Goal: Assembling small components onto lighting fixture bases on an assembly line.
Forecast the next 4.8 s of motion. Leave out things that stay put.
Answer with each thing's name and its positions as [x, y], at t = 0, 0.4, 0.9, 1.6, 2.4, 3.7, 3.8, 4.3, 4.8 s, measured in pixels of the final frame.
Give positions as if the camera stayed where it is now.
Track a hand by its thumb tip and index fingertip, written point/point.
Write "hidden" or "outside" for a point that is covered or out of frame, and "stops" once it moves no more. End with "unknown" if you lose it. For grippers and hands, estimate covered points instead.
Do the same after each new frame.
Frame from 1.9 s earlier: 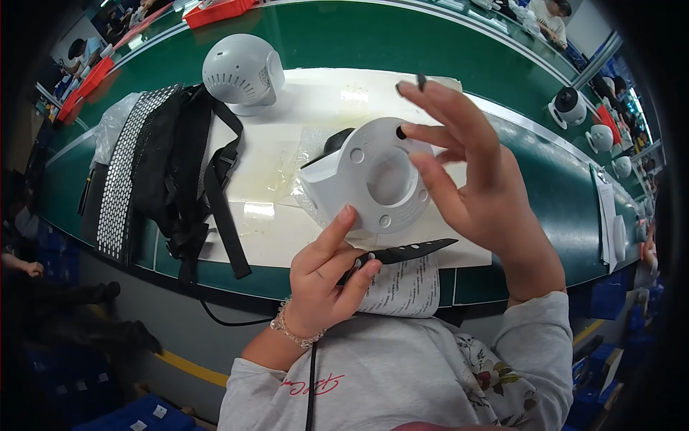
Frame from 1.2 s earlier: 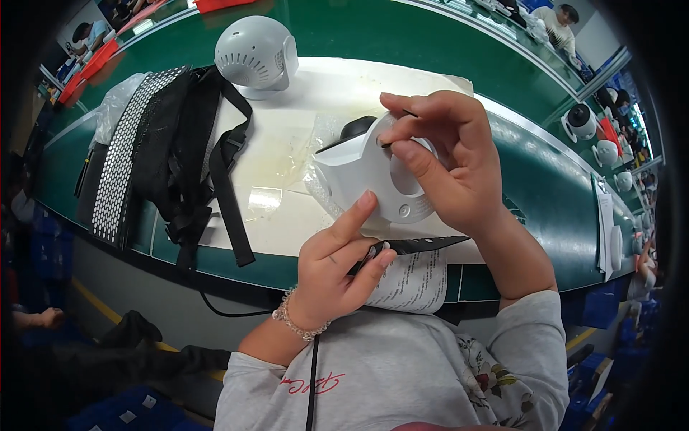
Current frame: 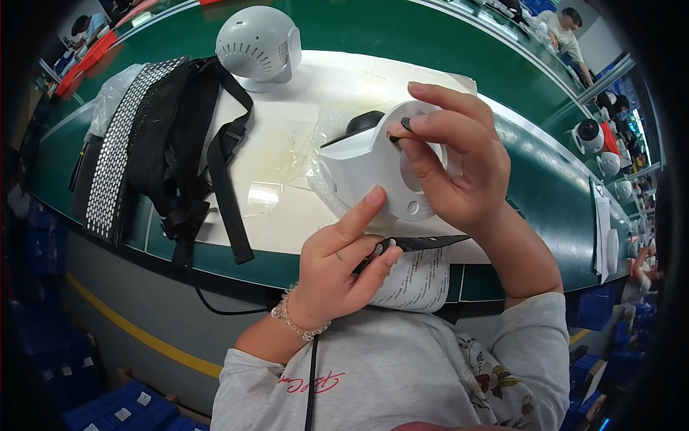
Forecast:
white dome fixture with round base: [379, 161] [377, 160] [372, 160] [389, 156] [398, 155] [408, 160] [408, 159] [413, 153] [501, 55]
adhesive pad sheet with printed backing: [413, 269] [412, 269] [409, 275] [412, 271] [417, 283] [417, 272] [417, 271] [414, 267] [356, 251]
small round black foot pad: [393, 138] [389, 136] [385, 130] [385, 130] [385, 130] [385, 130] [385, 130] [370, 136] hidden
small round black foot pad: [407, 124] [395, 113] [365, 139] [412, 207] [398, 209] [398, 209] [398, 209] [405, 210] hidden
left hand: [388, 252]/[380, 241] [389, 251]/[378, 239] [388, 250]/[377, 244] [386, 247]/[378, 239] [386, 273]/[377, 263] [378, 254]/[379, 242] [377, 251]/[380, 237] [363, 253]/[363, 241] [298, 233]/[295, 228]
right hand: [415, 140]/[419, 111] [415, 144]/[407, 120] [402, 212]/[394, 153] [424, 211]/[426, 201] [425, 287]/[430, 243] [450, 193]/[453, 182] [449, 195]/[449, 183] [457, 164]/[436, 149] [476, 76]/[476, 76]

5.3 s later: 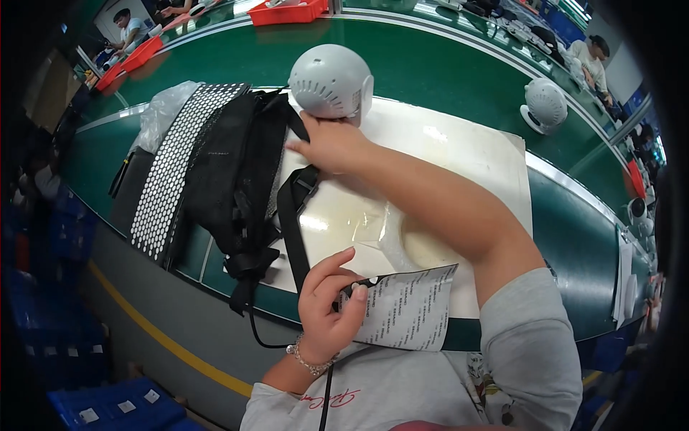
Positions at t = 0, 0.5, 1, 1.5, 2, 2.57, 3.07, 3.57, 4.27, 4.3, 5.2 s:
white dome fixture with round base: [331, 86] [451, 144] [462, 235] [462, 235] [462, 235] [462, 235] [462, 235] [464, 239] [560, 129] [562, 131] [585, 148]
adhesive pad sheet with printed backing: [404, 308] [402, 310] [418, 325] [404, 333] [412, 329] [415, 331] [431, 325] [431, 321] [390, 283] [393, 278] [416, 258]
left hand: [361, 288]/[357, 281] [364, 305]/[361, 295] [402, 344]/[401, 333] [427, 356]/[433, 332] [431, 345]/[435, 328] [429, 338]/[433, 326] [422, 324]/[429, 316] [426, 306]/[431, 293] [379, 238]/[370, 234] [385, 223]/[376, 217] [298, 109]/[285, 89]
right hand: [296, 140]/[306, 111] [482, 122]/[480, 120] [503, 272]/[520, 234] [451, 355]/[450, 326] [451, 349]/[449, 330] [454, 340]/[461, 328] [467, 283]/[477, 271] [468, 293]/[475, 273] [538, 141]/[539, 134] [537, 143]/[537, 137] [375, 124]/[363, 112]

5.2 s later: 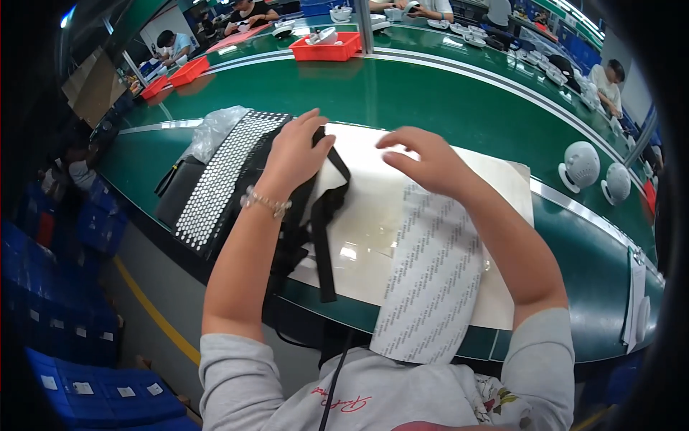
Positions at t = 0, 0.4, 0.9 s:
black smartphone: hidden [313, 127] [335, 87]
left hand: [337, 138]/[327, 120] [304, 178]/[283, 146] [302, 179]/[280, 143]
right hand: [395, 153]/[387, 144] [317, 133]/[314, 127] [363, 65]/[359, 57]

